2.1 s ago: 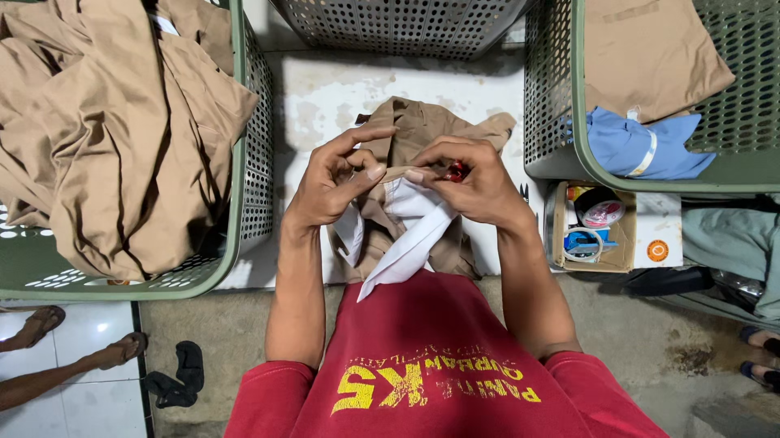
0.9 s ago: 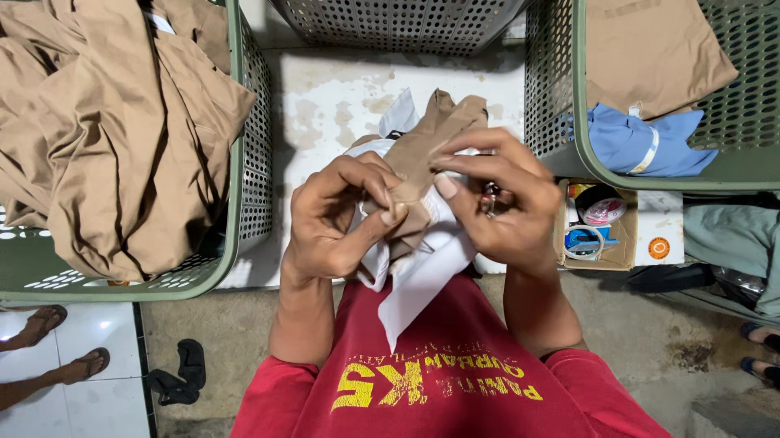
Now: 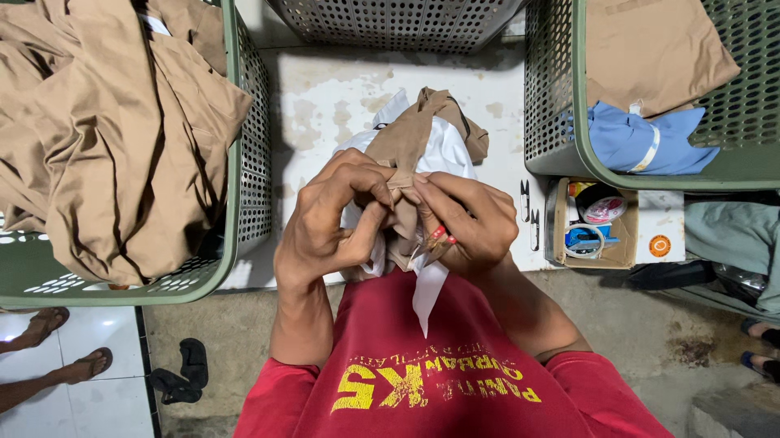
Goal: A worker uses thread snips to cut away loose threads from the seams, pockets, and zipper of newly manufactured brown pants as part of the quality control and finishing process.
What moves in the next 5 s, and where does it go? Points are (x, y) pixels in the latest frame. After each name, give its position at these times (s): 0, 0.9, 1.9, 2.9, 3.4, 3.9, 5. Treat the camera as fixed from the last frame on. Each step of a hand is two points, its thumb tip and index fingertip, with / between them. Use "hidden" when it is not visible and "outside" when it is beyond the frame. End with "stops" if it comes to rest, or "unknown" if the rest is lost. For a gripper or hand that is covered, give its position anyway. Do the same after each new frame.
red thread snips: (436, 240) (490, 234) (480, 237) (488, 216) (490, 195) (480, 172) (477, 206)
left hand: (385, 191)/(387, 200) (404, 201)/(409, 185) (415, 204)/(410, 186) (406, 181)/(403, 159) (407, 185)/(412, 175) (406, 186)/(406, 181) (398, 152)/(397, 149)
right hand: (416, 183)/(412, 185) (426, 204)/(424, 196) (429, 201)/(427, 209) (430, 186)/(423, 188) (429, 190)/(425, 190) (475, 186)/(457, 130) (418, 191)/(435, 161)

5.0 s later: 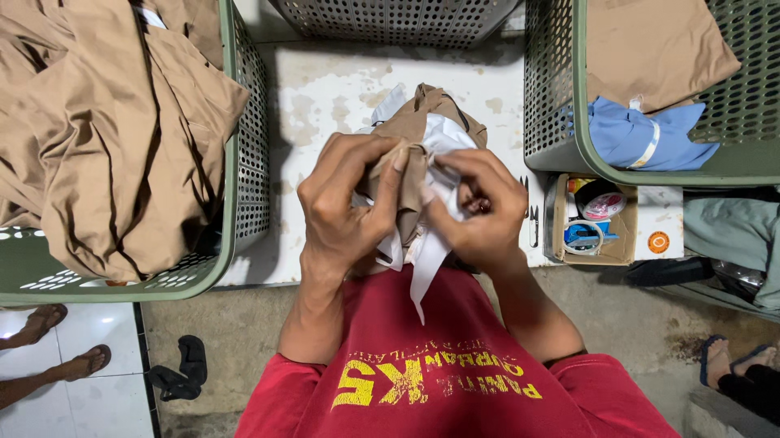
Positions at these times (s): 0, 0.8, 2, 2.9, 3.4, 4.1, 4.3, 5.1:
brown pants with white pocket lining: (419, 183) (391, 177) (395, 165) (402, 174) stops
red thread snips: (478, 203) (476, 169) (398, 192) (459, 152) (463, 164) (469, 163) (466, 173) (442, 191)
left hand: (398, 148)/(398, 145) (301, 90)/(299, 84) (345, 109)/(343, 107) (362, 152)/(359, 166) (364, 159)/(366, 178) (401, 184)/(394, 180) (394, 182)/(388, 183) (400, 187)/(393, 185)
right hand: (418, 188)/(435, 158) (449, 155)/(450, 140) (375, 150)/(383, 133) (420, 162)/(416, 171) (423, 173)/(422, 182) (430, 165)/(427, 172) (424, 167)/(424, 168) (427, 192)/(422, 175)

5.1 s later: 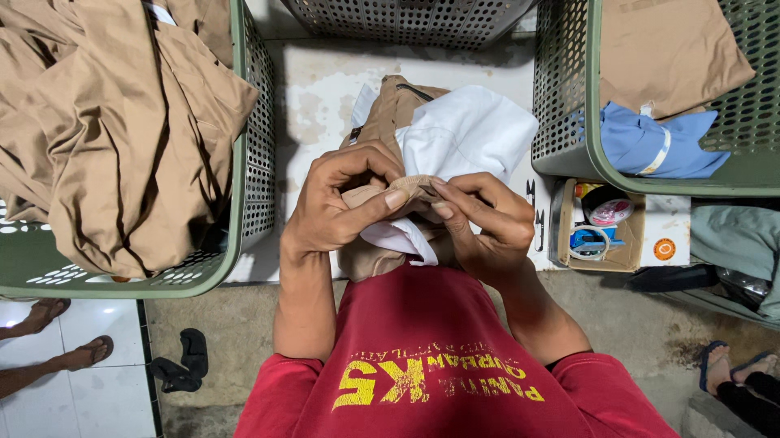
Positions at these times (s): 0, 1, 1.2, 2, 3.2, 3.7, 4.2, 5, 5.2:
brown pants with white pocket lining: (417, 179) (419, 180) (419, 179) (418, 179) (410, 186) (391, 197) (407, 203) (426, 195) (426, 195)
red thread snips: (453, 198) (458, 198) (459, 198) (469, 198) (499, 208) (455, 201) (456, 232) (473, 196) (471, 183)
left hand: (412, 194)/(404, 192) (412, 193)/(410, 191) (413, 192)/(411, 189) (414, 196)/(416, 192) (399, 170)/(391, 142) (380, 182)/(383, 185) (396, 205)/(392, 207) (413, 186)/(400, 172) (407, 190)/(396, 157)
right hand: (437, 199)/(433, 181) (438, 195)/(436, 183) (439, 195)/(436, 183) (421, 194)/(424, 181) (440, 198)/(446, 174) (406, 184)/(403, 193) (424, 196)/(421, 205) (440, 176)/(434, 186) (433, 172)/(427, 182)

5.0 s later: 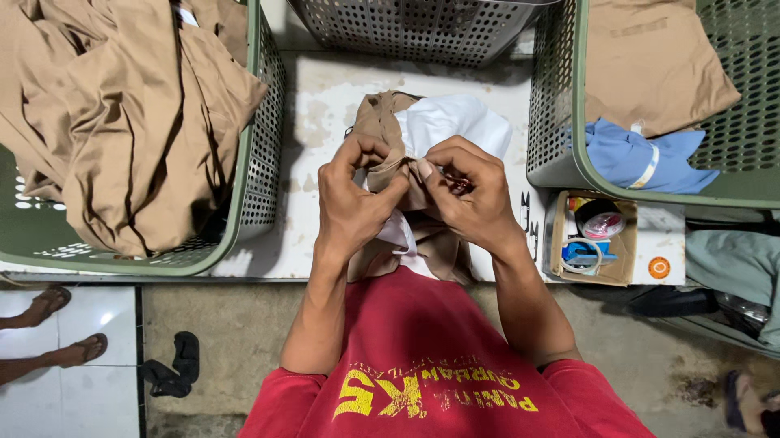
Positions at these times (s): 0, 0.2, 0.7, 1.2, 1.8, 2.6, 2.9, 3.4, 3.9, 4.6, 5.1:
brown pants with white pocket lining: (412, 180) (412, 180) (401, 177) (401, 178) (399, 175) (397, 169) stops
red thread snips: (455, 181) (454, 171) (450, 165) (453, 178) (449, 179) (436, 203) (415, 210) (420, 220) (450, 204) (435, 184) (431, 182)
left hand: (401, 172)/(388, 156) (394, 174)/(385, 141) (393, 164)/(399, 161) (391, 173)/(399, 165) (385, 170)/(391, 171) (390, 172)/(396, 167) (393, 163)/(400, 161) (399, 169)/(402, 165) (393, 166)/(397, 166) (387, 152)/(391, 157) (395, 156)/(400, 163)
right hand: (425, 162)/(419, 171) (420, 160)/(414, 169) (413, 162)/(411, 170) (412, 174)/(409, 179) (403, 171)/(403, 172) (400, 169)/(400, 163) (408, 163)/(404, 164) (410, 173)/(409, 173) (419, 171)/(419, 171) (423, 186)/(429, 157) (414, 184)/(419, 163)

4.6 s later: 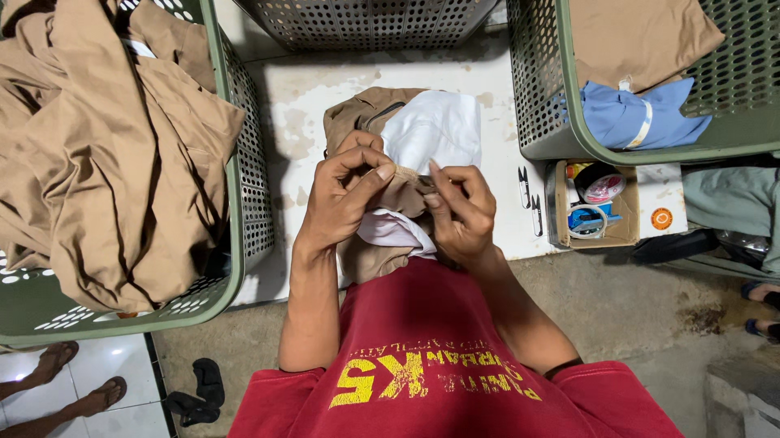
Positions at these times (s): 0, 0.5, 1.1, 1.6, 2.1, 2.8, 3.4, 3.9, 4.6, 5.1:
red thread snips: (444, 191) (439, 190) (439, 192) (447, 195) (469, 190) (458, 206) (446, 183) (462, 161) (504, 275) (440, 189)
left hand: (389, 167)/(393, 171) (398, 170)/(404, 176) (400, 172)/(406, 176) (396, 172)/(402, 176) (377, 194)/(388, 193) (388, 196)/(387, 190) (393, 217)/(398, 223) (390, 195)/(390, 197) (366, 178)/(375, 175) (370, 186)/(380, 180)
right hand: (431, 195)/(432, 164) (422, 194)/(422, 172) (423, 194)/(424, 176) (436, 190)/(437, 171) (428, 186)/(428, 174) (418, 197)/(417, 197) (405, 199)/(392, 178) (423, 167)/(425, 170) (493, 314)/(476, 287) (403, 182)/(399, 184)

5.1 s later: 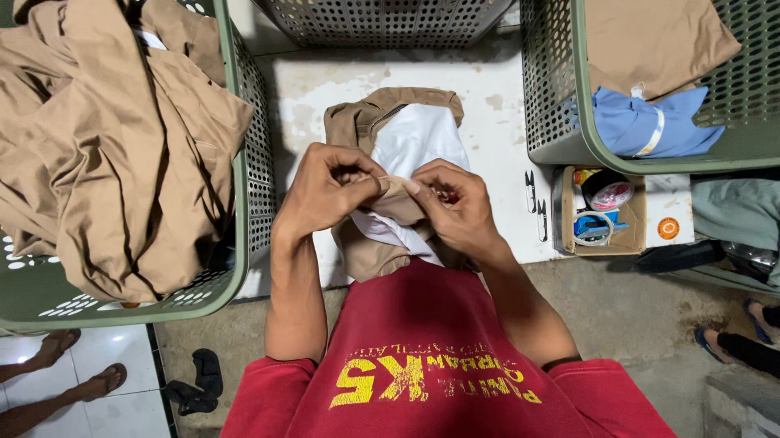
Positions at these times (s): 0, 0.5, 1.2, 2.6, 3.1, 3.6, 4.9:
red thread snips: (446, 195) (467, 192) (446, 196) (451, 203) (441, 202) (440, 203) (483, 217)
left hand: (376, 189)/(386, 183) (396, 192)/(395, 188) (397, 198)/(394, 198) (399, 197)/(396, 198) (401, 196)/(398, 196) (404, 196)/(401, 194) (389, 174)/(389, 173)
right hand: (409, 186)/(406, 188) (423, 175)/(422, 189) (433, 202)/(435, 171) (437, 205)/(438, 175) (437, 203)/(430, 187) (431, 200)/(428, 186) (440, 211)/(446, 214)

